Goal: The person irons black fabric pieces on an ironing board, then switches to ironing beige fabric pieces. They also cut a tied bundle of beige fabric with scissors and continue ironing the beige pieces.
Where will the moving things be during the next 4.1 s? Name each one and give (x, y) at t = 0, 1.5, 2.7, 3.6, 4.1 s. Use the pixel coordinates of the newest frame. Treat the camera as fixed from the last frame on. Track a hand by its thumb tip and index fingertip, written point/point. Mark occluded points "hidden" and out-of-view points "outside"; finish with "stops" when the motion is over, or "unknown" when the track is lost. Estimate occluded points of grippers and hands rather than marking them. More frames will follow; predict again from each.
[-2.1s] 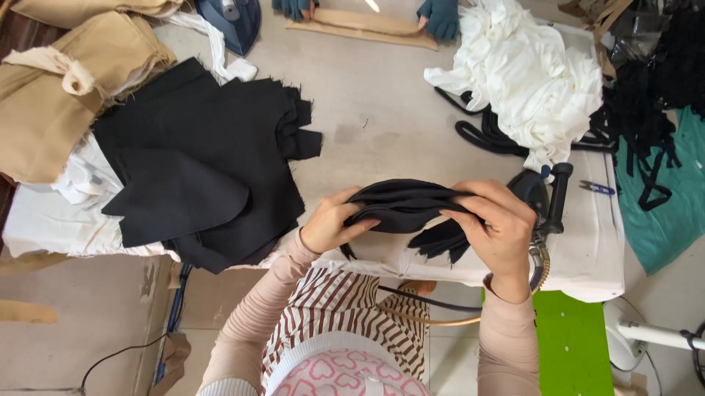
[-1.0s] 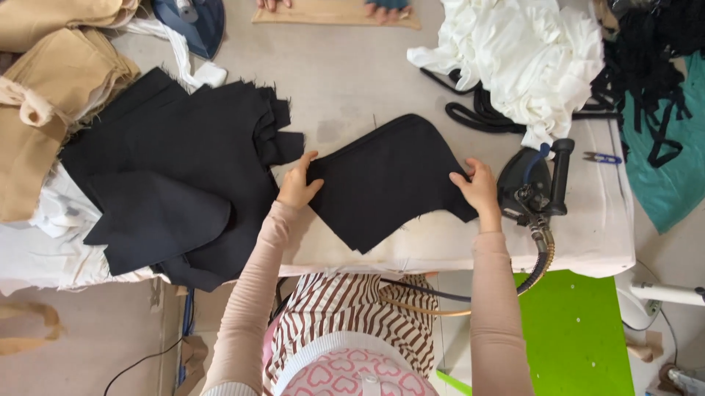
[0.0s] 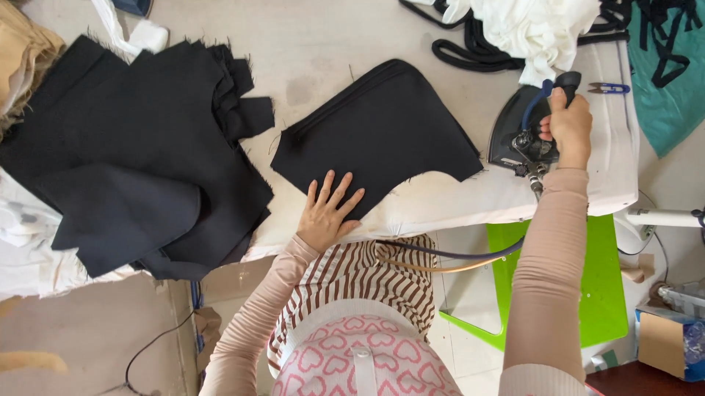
steam iron: (529, 130) (322, 123) (338, 109) (452, 117) (522, 152)
left hand: (362, 223)/(364, 189) (183, 202)/(171, 179) (170, 202)/(166, 181) (177, 192)/(166, 179) (302, 141)/(297, 131)
right hand: (560, 89)/(557, 104) (301, 113)/(333, 110) (324, 84)/(354, 91) (460, 77)/(469, 104) (537, 93)/(572, 82)

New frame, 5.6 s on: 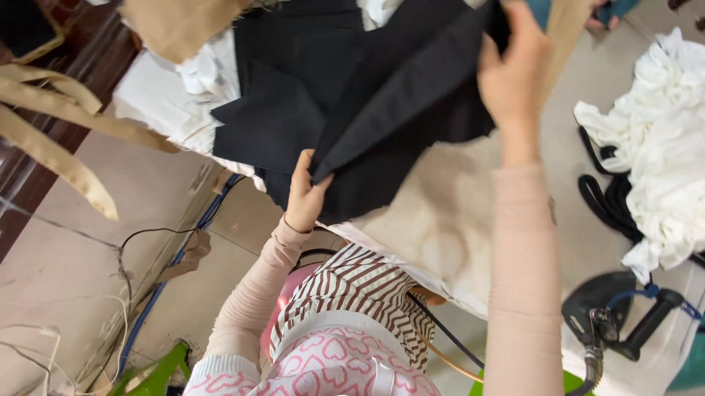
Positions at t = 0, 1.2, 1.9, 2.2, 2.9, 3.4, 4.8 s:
steam iron: (617, 314) (617, 314) (617, 314) (617, 314) (617, 314) (617, 314) (511, 189)
black fabric pieces: (402, 105) (320, 113) hidden hidden hidden hidden hidden
single black fabric piece: (264, 126) (183, 131) (383, 169) (439, 206) (558, 240) (507, 225) (506, 230)
left hand: (331, 173)/(323, 162) (145, 116)/(163, 120) (349, 208)/(341, 216) (428, 200)/(440, 177) (491, 208)/(480, 208) (435, 199)/(433, 193) (415, 189)/(410, 186)
right hand: (480, 27)/(486, 3) (335, 148)/(341, 113) (460, 144)/(454, 139) (485, 202)/(491, 183) (677, 227)/(704, 215) (616, 254)/(622, 246) (504, 160)/(522, 168)

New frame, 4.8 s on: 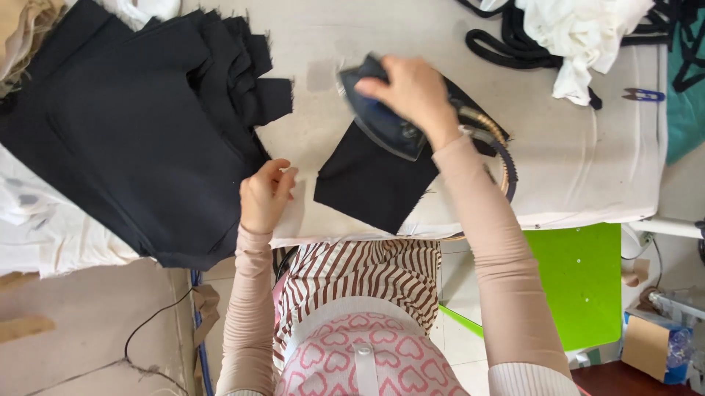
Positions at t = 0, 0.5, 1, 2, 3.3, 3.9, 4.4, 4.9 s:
steam iron: (383, 110) (413, 109) (533, 125) stops
single black fabric piece: (391, 171) (391, 171) (393, 149) (66, 203) hidden hidden hidden hidden
black fabric pieces: (66, 38) (66, 38) (66, 38) (66, 38) (62, 61) outside outside (246, 256)
left hand: (292, 171)/(289, 169) (274, 177)/(276, 174) (323, 173)/(312, 171) (101, 231)/(90, 228) (64, 126)/(68, 145) outside outside (214, 260)/(223, 250)
right hand: (357, 85)/(385, 77) (403, 58)/(425, 64) (527, 79)/(565, 63) (89, 174)/(21, 132) (140, 188)/(119, 148) (141, 185)/(119, 143) (142, 187)/(125, 146) (247, 260)/(240, 178)

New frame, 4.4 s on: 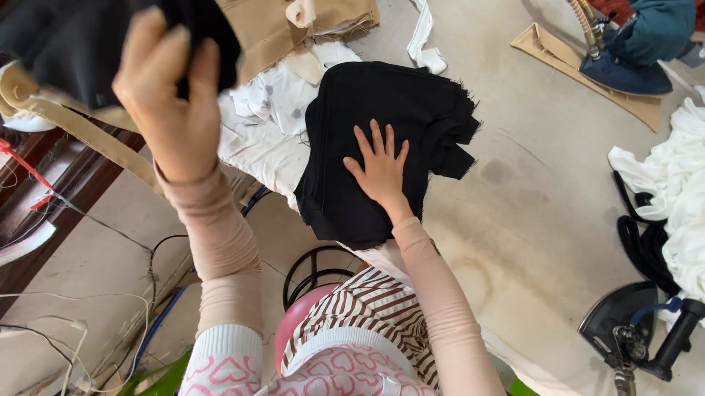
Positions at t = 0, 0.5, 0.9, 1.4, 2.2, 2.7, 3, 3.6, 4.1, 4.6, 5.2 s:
steam iron: (632, 330) (632, 330) (632, 330) (632, 330) (632, 330) (632, 330) (632, 330) (654, 366) (654, 384) (649, 382) (639, 376)
black fabric pieces: (110, 49) (468, 265) (515, 299) (574, 328) (571, 284) (525, 256) (532, 259) (532, 259) (532, 259) (526, 254) (541, 253)
left hand: (204, 35)/(176, 76) (470, 251)/(479, 250) (537, 304)/(552, 309) (524, 307)/(534, 298) (508, 237)/(533, 221) (487, 239)/(497, 205) (483, 263)/(494, 229) (568, 293)/(581, 265) (577, 332)/(597, 309) (582, 309)/(611, 310) (589, 285)/(593, 280)
right hand: (345, 157)/(356, 127) (491, 268)/(504, 213) (548, 301)/(544, 300) (644, 349)/(652, 352) (680, 281)/outside (562, 266)/(595, 254) (634, 288)/(667, 286) outside/(694, 370) outside outside (699, 383)/(691, 395)

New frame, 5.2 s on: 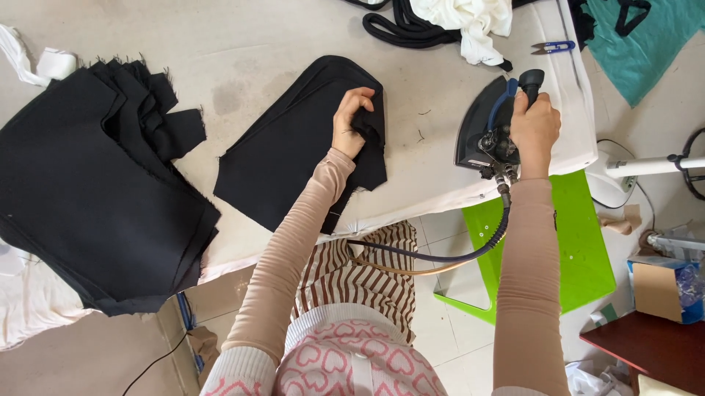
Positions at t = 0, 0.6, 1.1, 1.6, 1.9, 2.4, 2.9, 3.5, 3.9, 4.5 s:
steam iron: (492, 128) (494, 126) (492, 127) (475, 133) (381, 140) (281, 110) (227, 143) (422, 144) (445, 142) (309, 92)
black fabric pieces: (303, 141) (309, 138) (301, 156) stops
left hand: (376, 115)/(371, 111) (374, 105)/(380, 99) (411, 149)/(412, 122) (275, 188)/(259, 159) (223, 215)/(209, 192) (106, 246)/(88, 225) (97, 244)/(80, 227) stops
right hand: (524, 92)/(531, 105) (523, 91)/(534, 102) (523, 91)/(534, 102) (502, 109)/(506, 123) (389, 113)/(412, 108) (273, 86)/(309, 82) (220, 132)/(261, 122) (435, 115)/(452, 129) (467, 119)/(476, 135) (305, 57)/(329, 65)

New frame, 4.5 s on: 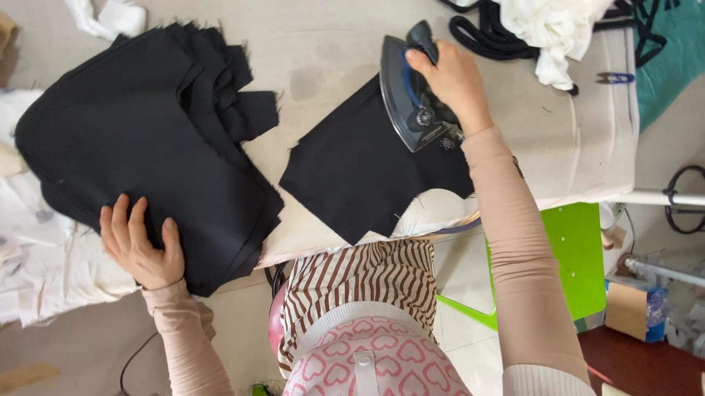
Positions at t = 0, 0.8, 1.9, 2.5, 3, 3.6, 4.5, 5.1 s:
steam iron: (416, 93) (416, 111) (548, 141) stops
black fabric pieces: (369, 160) (369, 160) (382, 155) (395, 141) (130, 170) hidden hidden hidden
stack of black fabric: (152, 152) (152, 152) (152, 152) (152, 152) (152, 152) (169, 150) (351, 132) (353, 140)
left hand: (167, 218)/(144, 202) (169, 223)/(144, 204) (318, 162)/(279, 136) (333, 160)/(329, 154) (158, 236)/(131, 236) (164, 216)/(108, 221) (341, 183)/(300, 149) (201, 39)/(185, 20)
right hand: (410, 54)/(427, 66) (412, 58)/(428, 79) (433, 129)/(459, 95) (427, 94)/(436, 71) (118, 85)/(58, 31) (191, 174)/(206, 135) (363, 181)/(371, 156) (367, 183)/(382, 160)

